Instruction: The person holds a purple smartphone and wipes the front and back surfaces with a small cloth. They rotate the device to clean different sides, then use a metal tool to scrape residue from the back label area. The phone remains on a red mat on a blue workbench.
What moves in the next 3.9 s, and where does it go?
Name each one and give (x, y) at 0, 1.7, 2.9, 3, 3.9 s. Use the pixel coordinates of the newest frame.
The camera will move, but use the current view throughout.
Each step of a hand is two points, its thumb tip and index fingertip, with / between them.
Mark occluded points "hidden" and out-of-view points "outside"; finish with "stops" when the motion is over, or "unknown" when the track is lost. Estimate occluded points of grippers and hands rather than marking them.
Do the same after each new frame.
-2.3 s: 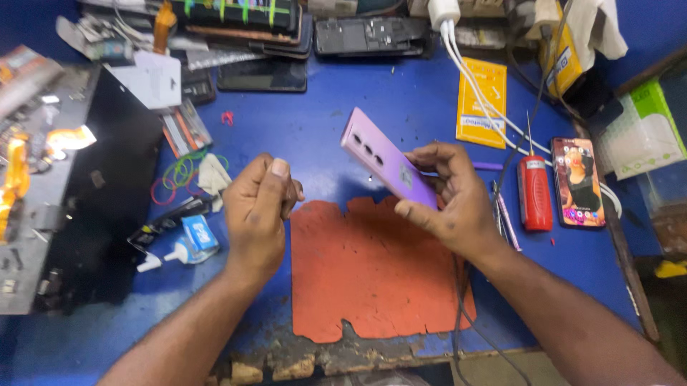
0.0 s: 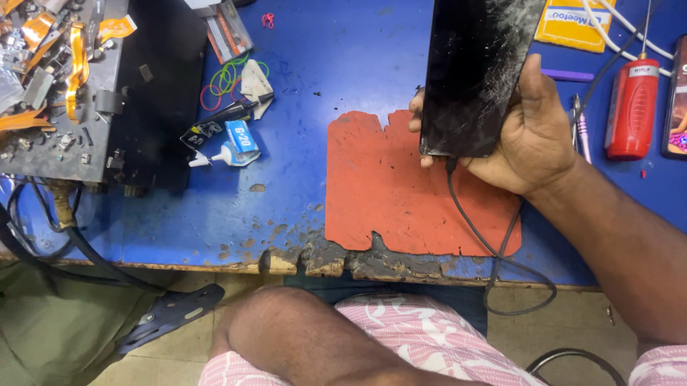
purple smartphone: (478, 66) (462, 90) (467, 73) (464, 76) (456, 80)
right hand: (545, 58)/(445, 72) (529, 72)/(441, 92) (531, 65)/(438, 71) (528, 64)/(436, 73) (524, 62)/(428, 81)

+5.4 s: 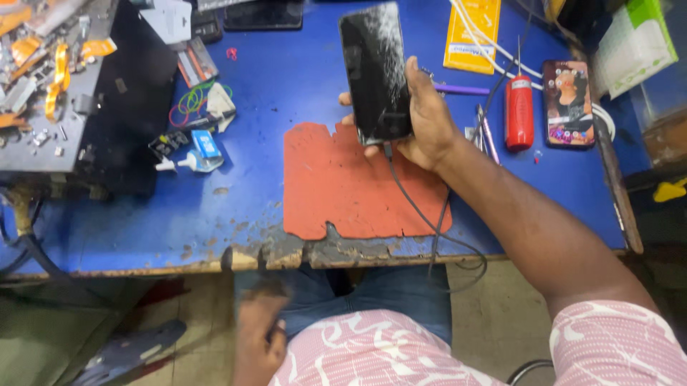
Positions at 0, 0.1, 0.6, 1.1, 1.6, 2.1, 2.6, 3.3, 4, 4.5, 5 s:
purple smartphone: (377, 73) (378, 78) (369, 76) (357, 77) (345, 82) (360, 86) (380, 61) (390, 36) (362, 31) (311, 57) (283, 38)
black charging cable: (438, 233) (438, 235) (421, 227) (411, 199) (402, 190) (409, 191) (420, 194) (419, 178) (408, 179) (393, 190) (386, 199)
left hand: (282, 322)/(279, 296) (290, 322)/(306, 299) (248, 65)/(252, 46) (313, 67)/(299, 8) (318, 80)/(315, 24) (325, 91)/(322, 63) (285, 51)/(292, 26) (271, 52)/(247, 86) (340, 84)/(322, 34) (313, 59)/(310, 29) (279, 53)/(288, 6)
right hand: (419, 55)/(357, 68) (421, 56)/(357, 70) (412, 59)/(352, 74) (396, 58)/(347, 82) (377, 79)/(341, 104) (398, 71)/(348, 101) (416, 47)/(366, 63) (430, 34)/(377, 47) (373, 89)/(364, 53) (346, 133)/(332, 81) (355, 120)/(346, 119)

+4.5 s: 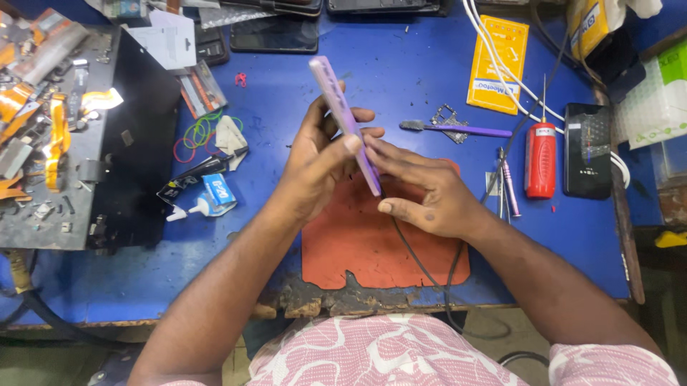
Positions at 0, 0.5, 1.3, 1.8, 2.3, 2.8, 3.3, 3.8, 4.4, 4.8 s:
purple smartphone: (346, 127) (319, 119) (339, 136) (351, 119) (349, 117) (348, 116) (346, 117) (346, 117) (333, 138) (331, 139)
black charging cable: (440, 286) (428, 286) (439, 285) (452, 266) (458, 260) (456, 258) (455, 260) (455, 263) (451, 271) (449, 272)
left hand: (353, 140)/(341, 86) (321, 150)/(321, 71) (348, 139)/(311, 83) (344, 141)/(315, 88) (338, 142)/(306, 87) (346, 148)/(315, 95) (361, 154)/(337, 108) (345, 141)/(339, 109) (266, 120)/(345, 111) (264, 126)/(344, 114)
right hand: (383, 208)/(369, 154) (392, 192)/(379, 185) (385, 201)/(382, 197) (393, 187)/(385, 194) (398, 180)/(392, 184) (397, 179)/(391, 186) (393, 182)/(386, 190) (392, 189)/(388, 194) (385, 205)/(376, 212) (384, 206)/(377, 213)

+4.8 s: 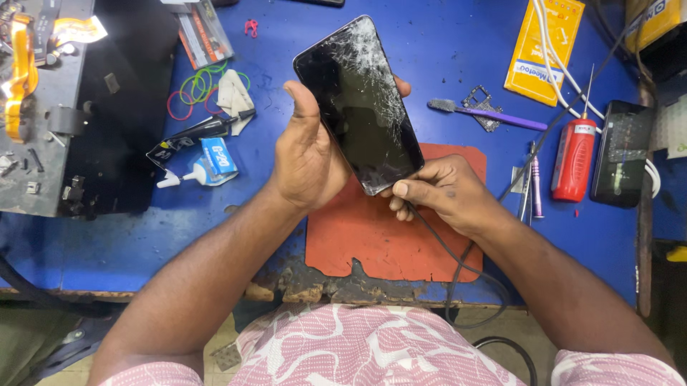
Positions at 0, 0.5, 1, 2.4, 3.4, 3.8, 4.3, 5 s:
purple smartphone: (360, 105) (356, 105) (364, 98) (319, 79) (364, 103) (370, 108) (372, 106) (330, 99)
black charging cable: (460, 263) (460, 263) (464, 259) (473, 237) (491, 214) stops
purple cleaning brush: (488, 115) (488, 115) (488, 115) (488, 115) (480, 108) (497, 100) (486, 91) (505, 104)
left hand: (285, 81)/(376, 77) (281, 82)/(376, 81) (295, 78)/(378, 69) (306, 73)/(320, 46) (310, 78)/(391, 83) (317, 81)/(401, 88) (315, 81)/(400, 92) (283, 76)/(351, 65)
right hand: (400, 186)/(390, 192) (398, 190)/(386, 193) (406, 178)/(398, 182) (464, 120)/(476, 113) (488, 117)/(490, 107) (507, 110)/(511, 95) (474, 129)/(471, 116) (373, 246)/(352, 185)

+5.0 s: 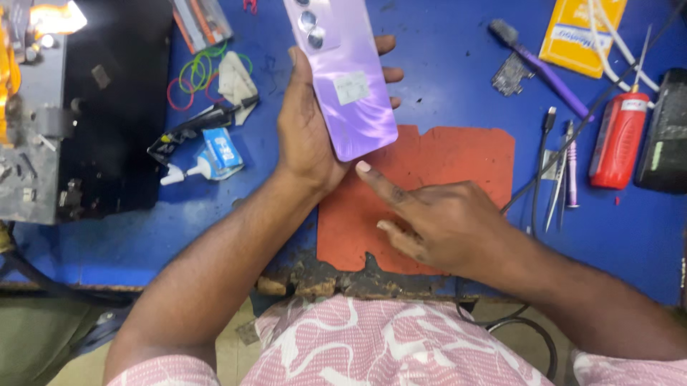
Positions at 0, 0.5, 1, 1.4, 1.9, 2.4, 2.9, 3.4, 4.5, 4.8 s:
purple smartphone: (343, 73) (344, 75) (360, 81) (401, 126) (409, 146) (379, 107) (348, 90) (350, 87) (388, 110) (366, 171)
left hand: (290, 49)/(366, 32) (292, 56)/(361, 32) (300, 56)/(384, 45) (356, 84)/(431, 92) (385, 98)/(445, 126) (337, 60)/(412, 70) (297, 43)/(374, 39) (297, 44)/(371, 39) (415, 152)/(367, 45) (321, 48)/outside
right hand: (390, 231)/(368, 167) (393, 226)/(371, 158) (395, 218)/(365, 164) (422, 181)/(393, 133) (474, 112)/(456, 61) (449, 141)/(427, 101) (422, 177)/(397, 142) (421, 174)/(397, 139) (404, 196)/(433, 89) (417, 212)/(416, 130)

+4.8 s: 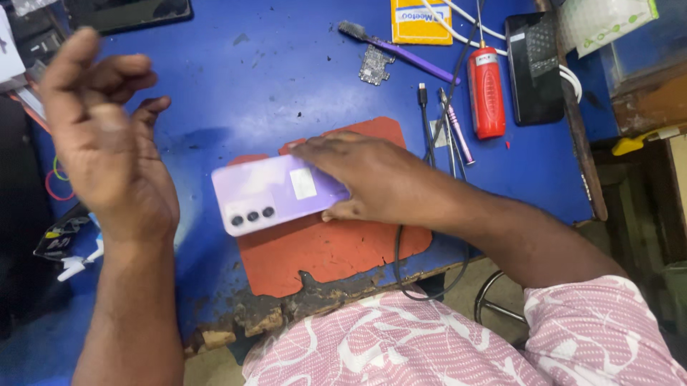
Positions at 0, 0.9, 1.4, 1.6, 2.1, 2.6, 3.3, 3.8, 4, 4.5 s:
purple smartphone: (281, 193) (312, 192) (310, 196) (310, 196) (310, 196) (310, 196) (310, 196) (312, 191) (313, 190) (309, 198)
small metal blade: (439, 133) (439, 133) (439, 133) (439, 133) (439, 133) (432, 136) (432, 138) (414, 165) (360, 212) (377, 177)
red electric rotary tool: (486, 93) (486, 93) (486, 93) (470, 91) (465, 92) (476, 94) stops
left hand: (132, 114)/(94, 53) (303, 229)/(292, 151) (254, 167)/(229, 129) (245, 160)/(226, 132) (259, 159)/(244, 135) (255, 157)/(242, 129) (271, 160)/(260, 129) (277, 238)/(275, 166) (266, 235)/(273, 165) (242, 206)/(255, 181)
right hand: (330, 221)/(296, 146) (428, 148)/(431, 121) (434, 151)/(438, 123) (438, 149)/(455, 125) (431, 148)/(447, 135) (435, 138)/(439, 134) (439, 144)/(453, 131) (415, 170)/(423, 162) (362, 220)/(363, 215) (384, 175)/(384, 165)

